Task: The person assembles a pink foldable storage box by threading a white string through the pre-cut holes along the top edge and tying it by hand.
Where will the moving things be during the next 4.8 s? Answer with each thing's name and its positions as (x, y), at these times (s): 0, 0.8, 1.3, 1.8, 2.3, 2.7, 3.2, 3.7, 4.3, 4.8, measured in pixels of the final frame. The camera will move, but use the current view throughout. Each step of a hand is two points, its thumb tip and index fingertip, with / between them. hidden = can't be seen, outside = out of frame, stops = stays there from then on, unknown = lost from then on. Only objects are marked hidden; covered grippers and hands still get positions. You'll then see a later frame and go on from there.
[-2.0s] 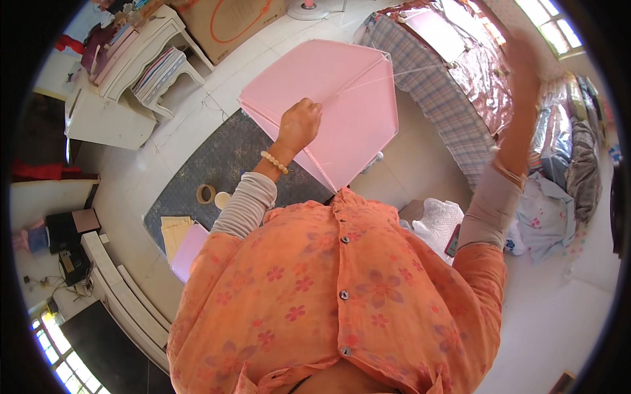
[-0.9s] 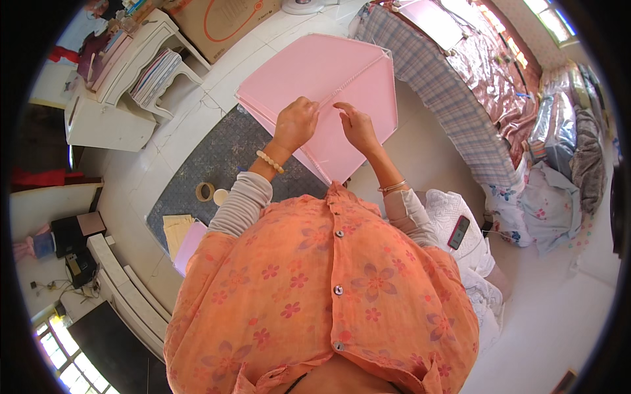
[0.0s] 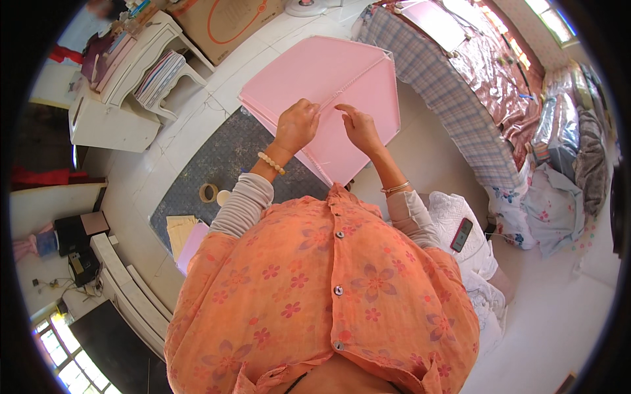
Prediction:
white string with needle: (334, 105) (333, 106) (334, 106) (335, 104) (329, 97) (331, 101) (327, 106) (406, 61) (337, 102) (331, 103)
right hand: (347, 117)/(338, 107) (345, 116)/(337, 106) (344, 115)/(337, 107) (340, 111)/(339, 108) (337, 104)/(335, 98) (338, 92)/(337, 90) (324, 89)/(325, 92) (486, 14)/(485, 21) (347, 111)/(341, 105) (341, 111)/(334, 103)

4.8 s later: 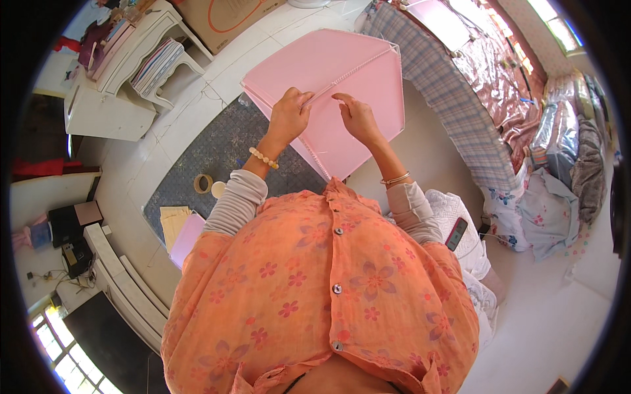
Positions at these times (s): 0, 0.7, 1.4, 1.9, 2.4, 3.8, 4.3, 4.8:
pink foldable storage box: (329, 97) (324, 92) (325, 93) (325, 86) (332, 84) (325, 77) stops
white string with needle: (332, 97) (331, 93) (339, 96) (332, 95) (329, 63) (328, 82) (326, 80) (341, 84)
left hand: (307, 106)/(312, 95) (313, 108)/(317, 95) (321, 111)/(323, 99) (315, 106)/(314, 99) (324, 102)/(317, 95) (320, 90)/(316, 84) (323, 90)/(321, 85) (327, 97)/(324, 90)
right hand: (343, 105)/(335, 96) (337, 95)/(333, 91) (351, 70)/(350, 68) (328, 80)/(328, 81) (317, 44)/(321, 51) (340, 87)/(331, 82) (332, 80)/(331, 79) (329, 61)/(330, 60)

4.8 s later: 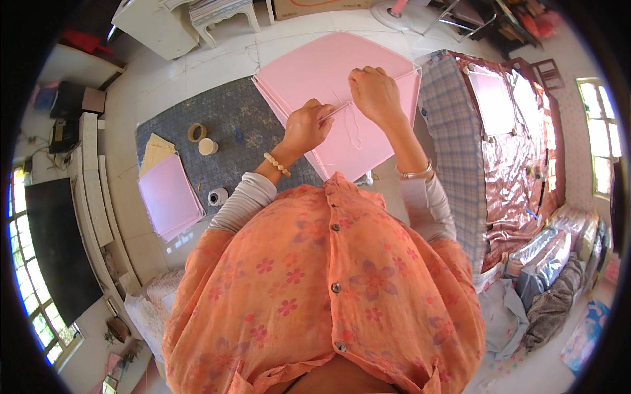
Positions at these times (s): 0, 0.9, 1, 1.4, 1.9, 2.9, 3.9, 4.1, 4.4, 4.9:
white string with needle: (351, 113) (428, 82) (425, 88) (348, 115) (345, 114) (341, 97) (413, 79) (371, 100) (345, 112) (345, 110)
right hand: (352, 86)/(355, 85) (507, 51)/(501, 47) (512, 65)/(509, 62) (355, 120)/(349, 113) (352, 117)/(346, 109) (353, 97)/(352, 92) (493, 41)/(487, 42) (392, 100)/(391, 92) (354, 119)/(348, 113) (355, 117)/(347, 109)

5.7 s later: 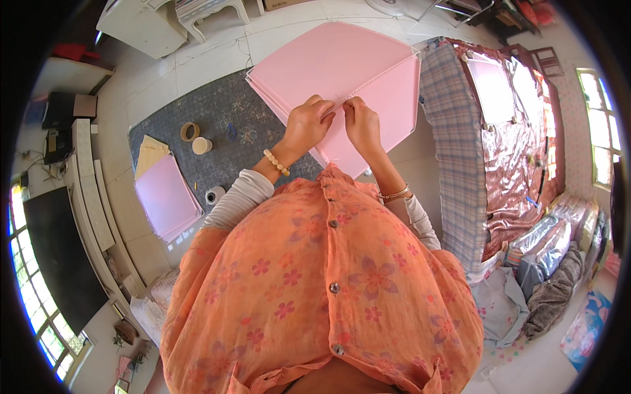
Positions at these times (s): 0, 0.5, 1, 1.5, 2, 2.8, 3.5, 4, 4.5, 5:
white string with needle: (343, 102) (347, 102) (355, 108) (341, 100) (340, 100) (336, 99) (339, 92) (342, 105) (362, 53) (343, 98)
left hand: (332, 113)/(333, 105) (333, 113)/(332, 104) (320, 98)/(317, 90) (321, 101)/(316, 92) (321, 102)/(317, 94) (325, 105)/(324, 96) (323, 112)/(322, 102) (322, 113)/(321, 103) (325, 113)/(323, 101) (322, 107)/(321, 97)
right hand: (347, 106)/(347, 104) (355, 111)/(353, 110) (365, 123)/(365, 127) (348, 107)/(346, 107) (348, 107)/(343, 104) (345, 106)/(340, 99) (352, 85)/(352, 83) (334, 88)/(334, 92) (393, 11)/(388, 14) (357, 105)/(351, 99)

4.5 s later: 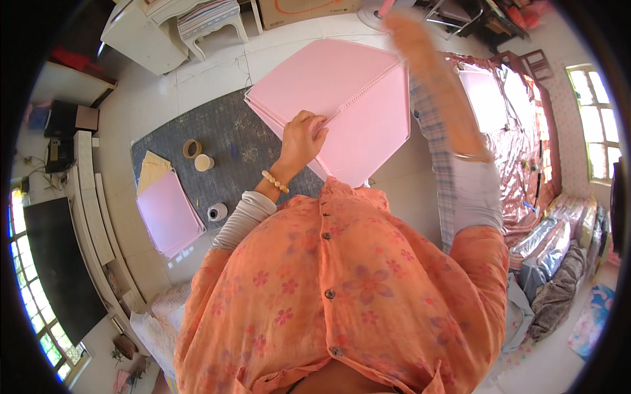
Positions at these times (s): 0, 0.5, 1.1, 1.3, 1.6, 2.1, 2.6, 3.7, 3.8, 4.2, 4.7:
white string with needle: (360, 71) (342, 115) (338, 119) (337, 117) (335, 114) (330, 107) (339, 121) (328, 111) stops
left hand: (325, 129)/(324, 118) (322, 124)/(321, 114) (323, 126)/(323, 116) (324, 128)/(324, 117) (323, 126)/(323, 115) (327, 126)/(327, 116) (326, 126)/(324, 116) (314, 118)/(309, 109) stops
right hand: (388, 30)/(382, 33) (355, 122)/(349, 115) (352, 127)/(343, 119) (351, 124)/(342, 117) (344, 118)/(338, 113) (341, 108)/(341, 103) (324, 104)/(328, 103) (338, 117)/(331, 112) stops

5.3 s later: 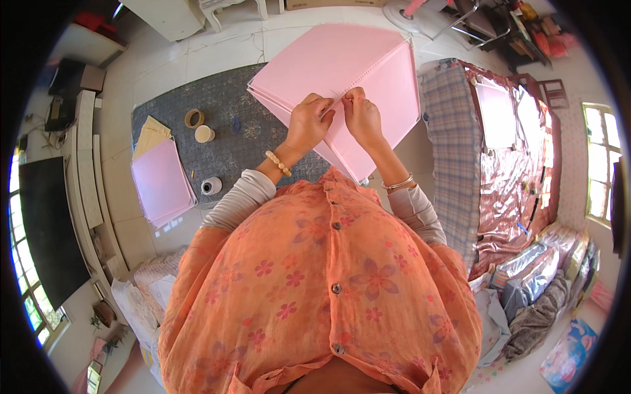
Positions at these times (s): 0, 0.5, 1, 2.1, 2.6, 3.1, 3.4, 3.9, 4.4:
white string with needle: (341, 96) (348, 104) (339, 97) (345, 108) (344, 106) (340, 99) (349, 110) (331, 88) (362, 82)
left hand: (331, 111)/(330, 101) (338, 117)/(339, 105) (335, 114)/(333, 103) (331, 115)/(329, 103) (333, 116)/(334, 106) (335, 116)/(336, 106) (336, 119)/(336, 108) (335, 119)/(335, 108) (312, 112)/(309, 99)
right hand: (346, 100)/(349, 98) (349, 84)/(350, 82) (329, 64)/(331, 72) (355, 117)/(349, 109) (354, 114)/(349, 106) (346, 105)/(349, 102) (355, 85)/(356, 82) (329, 77)/(329, 80) (398, 64)/(396, 68)

